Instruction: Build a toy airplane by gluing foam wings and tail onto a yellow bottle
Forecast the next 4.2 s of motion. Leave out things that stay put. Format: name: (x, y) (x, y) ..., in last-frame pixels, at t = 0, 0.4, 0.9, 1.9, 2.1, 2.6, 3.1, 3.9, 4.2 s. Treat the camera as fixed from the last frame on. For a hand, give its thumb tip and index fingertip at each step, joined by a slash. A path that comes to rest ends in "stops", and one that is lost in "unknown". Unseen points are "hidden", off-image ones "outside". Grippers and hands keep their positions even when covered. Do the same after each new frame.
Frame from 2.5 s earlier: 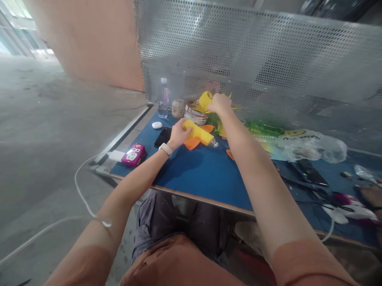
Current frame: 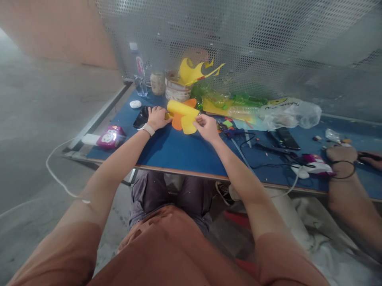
rounded yellow foam tail piece: (189, 124) (189, 124) (189, 124) (190, 121) (195, 113) (196, 113) (196, 111) (191, 117) (190, 117)
small yellow foam strip: (169, 117) (170, 117) (169, 116) (169, 98) (179, 107) (182, 110) hidden hidden hidden
left hand: (170, 120)/(168, 116) (171, 121)/(169, 116) (171, 120)/(170, 117) (163, 101)/(165, 102) (171, 106)/(174, 105) (175, 118)/(185, 103) (185, 121)/(192, 105) (184, 118)/(177, 123) (185, 118)/(176, 123)
right hand: (191, 122)/(194, 123) (189, 122)/(194, 123) (190, 123)/(194, 123) (190, 118)/(197, 119) (196, 112)/(202, 116) (198, 112)/(204, 116) (199, 110)/(204, 116) (191, 116)/(201, 112) (190, 118)/(200, 114)

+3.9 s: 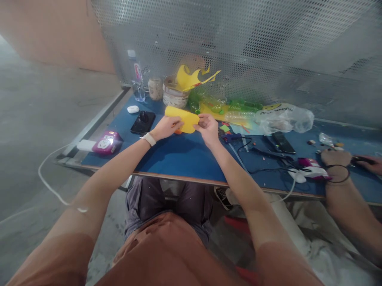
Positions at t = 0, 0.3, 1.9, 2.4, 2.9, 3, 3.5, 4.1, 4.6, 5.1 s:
rounded yellow foam tail piece: (189, 122) (188, 122) (186, 118) (187, 118) (183, 117) (180, 119) (183, 120) (184, 121) (185, 119) (186, 118)
left hand: (182, 123)/(174, 128) (183, 124)/(174, 128) (180, 119)/(175, 128) (180, 119)/(175, 128) (177, 120)/(171, 127) (177, 120)/(171, 126) (183, 129)/(178, 131) (183, 116)/(177, 118) (182, 118)/(173, 123) (182, 117)/(174, 125)

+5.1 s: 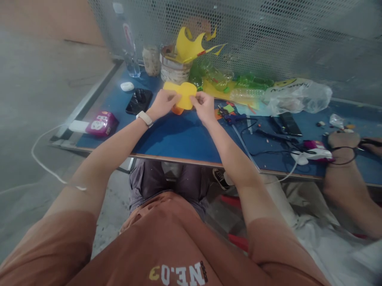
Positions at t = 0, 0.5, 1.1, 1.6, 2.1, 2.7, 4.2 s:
rounded yellow foam tail piece: (186, 96) (186, 96) (186, 96) (184, 100) (184, 100) (183, 103) (188, 100)
right hand: (180, 92)/(186, 94) (184, 91)/(187, 97) (183, 93)/(187, 97) (179, 94)/(186, 97) (180, 93)/(187, 101) (183, 93)/(188, 102) (188, 89)/(189, 98)

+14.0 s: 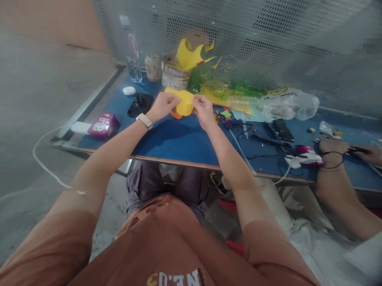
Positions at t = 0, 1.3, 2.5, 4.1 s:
rounded yellow foam tail piece: (185, 104) (183, 110) (182, 113) (184, 108)
left hand: (184, 100)/(175, 106) (185, 107)/(171, 107) (184, 105)/(172, 108) (188, 103)/(184, 98)
right hand: (186, 96)/(188, 97) (178, 102)/(186, 94) (181, 101)/(184, 87) (183, 100)/(185, 107)

